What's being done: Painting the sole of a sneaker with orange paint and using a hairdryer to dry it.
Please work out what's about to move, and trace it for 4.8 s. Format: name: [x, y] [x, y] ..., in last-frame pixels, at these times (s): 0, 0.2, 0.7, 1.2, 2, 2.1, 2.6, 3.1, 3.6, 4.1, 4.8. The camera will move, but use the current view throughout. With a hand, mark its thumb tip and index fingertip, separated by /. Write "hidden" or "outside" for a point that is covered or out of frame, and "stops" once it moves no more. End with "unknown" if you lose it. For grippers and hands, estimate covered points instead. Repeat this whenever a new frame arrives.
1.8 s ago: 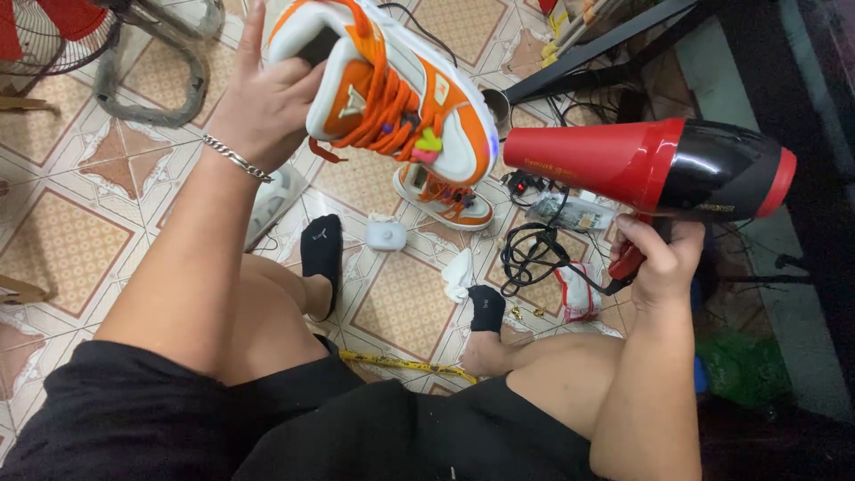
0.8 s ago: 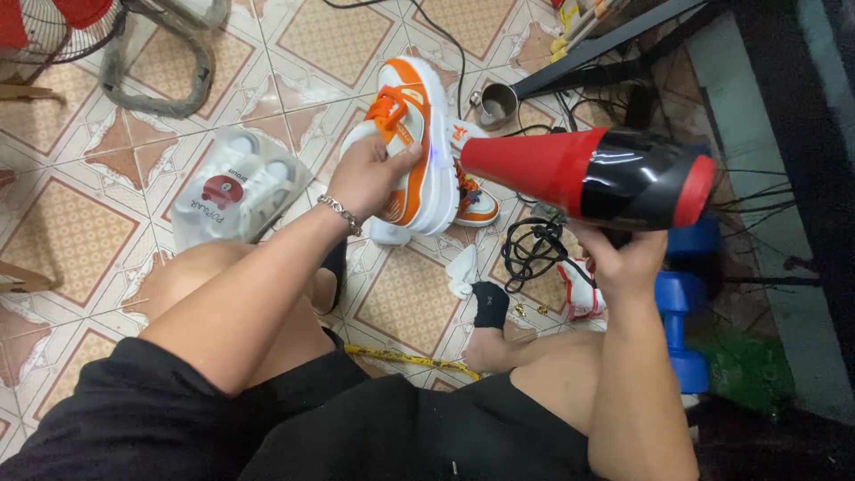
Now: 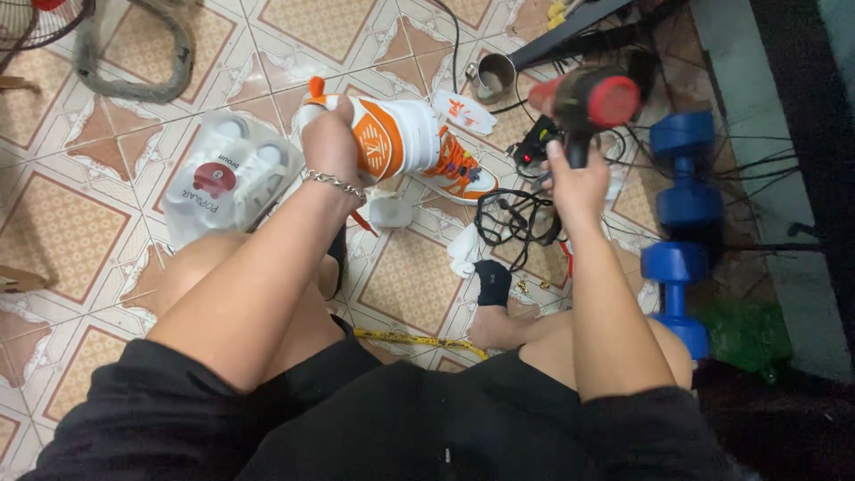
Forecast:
orange and white sneaker: [381, 136] [375, 121] [378, 105] [383, 94] [503, 135] [536, 153] [537, 248] [529, 260] [489, 278] [519, 272] [544, 295]
red and black hairdryer: [585, 104] [539, 118] [487, 123] [486, 124] hidden hidden hidden hidden [486, 241] stops
left hand: [355, 96]/[347, 106] [337, 80]/[341, 92] [350, 69]/[348, 86] [336, 78]/[358, 76] [464, 173]/[482, 150] [478, 199]/[505, 178] [517, 382]/[531, 354] [492, 378]/[508, 355] [515, 399]/[522, 369] [407, 308]/[408, 298] [485, 352]/[416, 232]
right hand: [555, 145]/[561, 157] [524, 153]/[542, 161] [487, 148]/[503, 144] [506, 164]/[508, 156] [606, 187]/[559, 140] [618, 228]/[589, 166] [567, 373]/[624, 279] [524, 368]/[571, 311] [538, 336]/[542, 291] [586, 323]/[605, 288] [601, 319]/[585, 295]

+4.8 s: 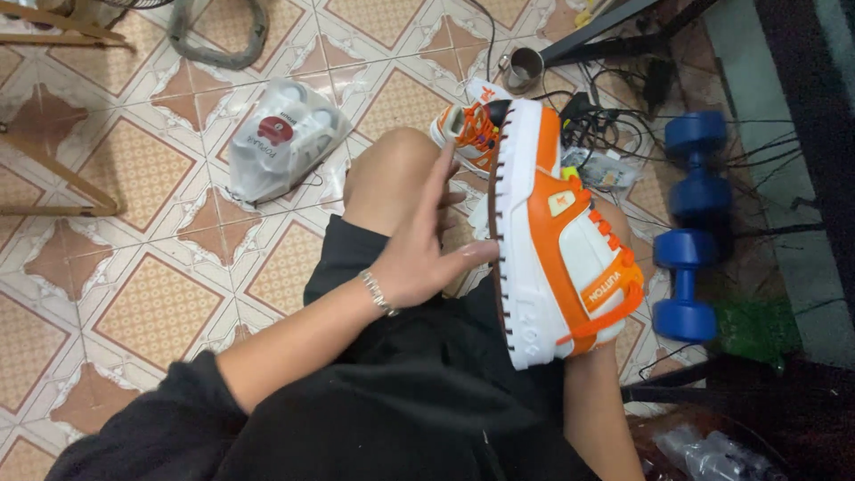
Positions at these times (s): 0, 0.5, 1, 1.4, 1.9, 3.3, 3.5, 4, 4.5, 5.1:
orange and white sneaker: [558, 238] [533, 267] [548, 277] [570, 284] [550, 275] [536, 226] [509, 237] [489, 234] stops
left hand: [502, 247]/[447, 144] [463, 192]/[460, 136] [462, 190]/[473, 152] [503, 228]/[504, 165] [486, 236]/[469, 146] [501, 259]/[483, 232] [487, 259]/[460, 260] [450, 224]/[424, 266] [444, 242]/[426, 281] [466, 243]/[469, 241]
right hand: [611, 260]/[598, 239] [584, 277]/[572, 259] [580, 282]/[565, 263] [578, 282]/[562, 261] [587, 290]/[569, 268] [495, 294]/[559, 299] [465, 299]/[524, 300] [542, 263]/[551, 286] [557, 284]/[559, 317] [522, 249]/[528, 236]

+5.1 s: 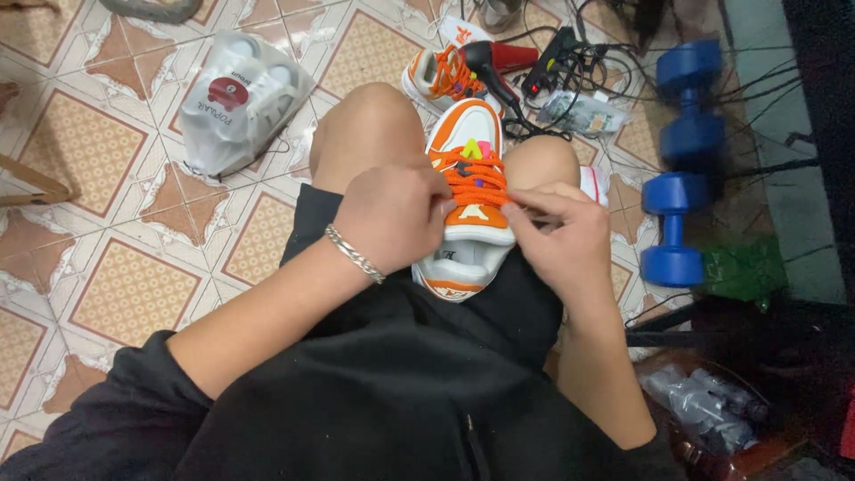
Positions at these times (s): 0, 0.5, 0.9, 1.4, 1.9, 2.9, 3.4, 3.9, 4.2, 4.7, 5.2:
left hand: [440, 204]/[444, 202] [436, 198]/[436, 209] [449, 190]/[446, 196] [442, 181]/[432, 198] [440, 175]/[432, 190] [438, 164]/[437, 177] [440, 188]/[435, 187] [457, 179]/[444, 184] [434, 164]/[444, 181] [454, 189]/[450, 192] [427, 169]/[428, 189]
right hand: [501, 207]/[507, 192] [533, 216]/[528, 213] [509, 204]/[513, 196] [517, 180]/[508, 194] [529, 172]/[518, 188] [512, 170]/[504, 175] [517, 172]/[542, 184] [505, 170]/[509, 196] [544, 170]/[540, 200] [503, 196]/[501, 193] [560, 185]/[551, 208]

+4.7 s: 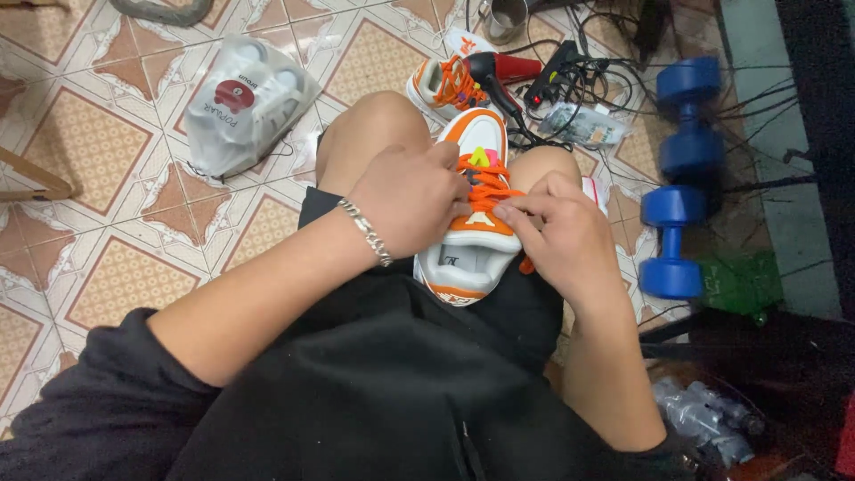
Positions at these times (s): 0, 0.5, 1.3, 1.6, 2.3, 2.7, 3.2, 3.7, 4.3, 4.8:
left hand: [457, 202]/[453, 204] [431, 181]/[431, 200] [440, 214]/[420, 225] [472, 223]/[465, 197] [502, 226]/[494, 234] [526, 220]/[499, 230] [507, 232]/[500, 225] [501, 211]/[482, 219] [490, 235]/[484, 229] [503, 220]/[495, 210]
right hand: [505, 210]/[503, 207] [562, 201]/[552, 224] [539, 233]/[525, 261] [546, 234]/[530, 232] [529, 234]/[560, 208] [531, 238]/[559, 218] [519, 243]/[549, 224] [528, 239]/[557, 222] [512, 238]/[536, 224] [520, 238]/[546, 225]

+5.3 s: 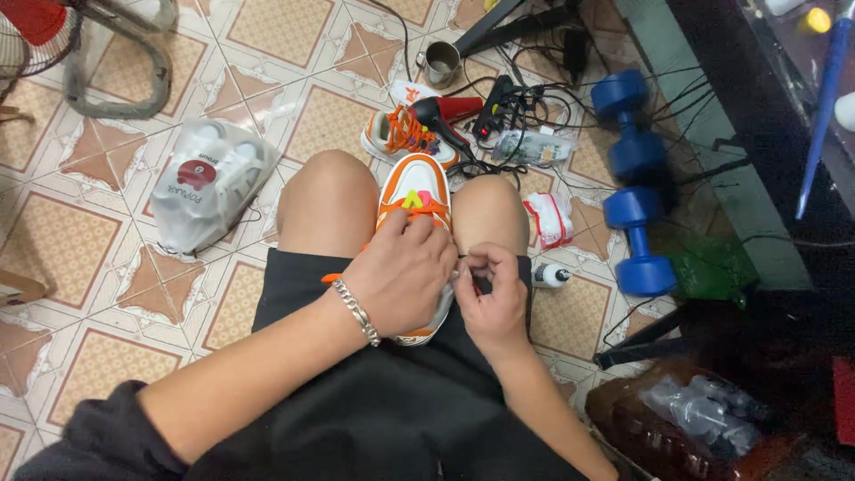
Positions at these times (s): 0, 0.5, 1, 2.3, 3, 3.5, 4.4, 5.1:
orange and white sneaker: [415, 243] [413, 237] [412, 242] [403, 237] [401, 235] [400, 235] [410, 231] [408, 229]
left hand: [441, 266]/[438, 252] [466, 274]/[456, 253] [467, 280]/[460, 251] [393, 263]/[381, 225] [369, 249]/[362, 226] [374, 256]/[365, 235] [379, 262]/[374, 248] [380, 250]/[368, 237]
right hand: [464, 265]/[473, 249] [488, 257]/[481, 289] [500, 255]/[506, 297] [424, 241]/[420, 236] [386, 259]/[379, 258] [385, 258]/[382, 253] [397, 256]/[405, 260] [398, 255]/[401, 249]

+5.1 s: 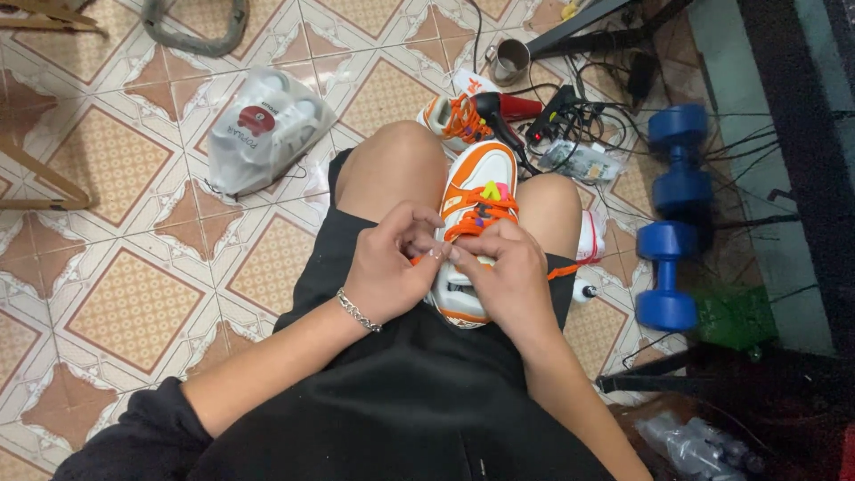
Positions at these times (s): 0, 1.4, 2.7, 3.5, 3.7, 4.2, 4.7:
left hand: [445, 246]/[439, 230] [418, 238]/[402, 215] [439, 263]/[413, 257] [421, 244]/[392, 216] [425, 249]/[401, 223] [427, 253]/[405, 238] [423, 251]/[399, 228]
right hand: [454, 253]/[457, 249] [461, 237]/[453, 235] [445, 271]/[444, 271] [433, 257]/[431, 257] [434, 252]/[439, 249] [445, 260]/[447, 254] [439, 253]/[435, 247]

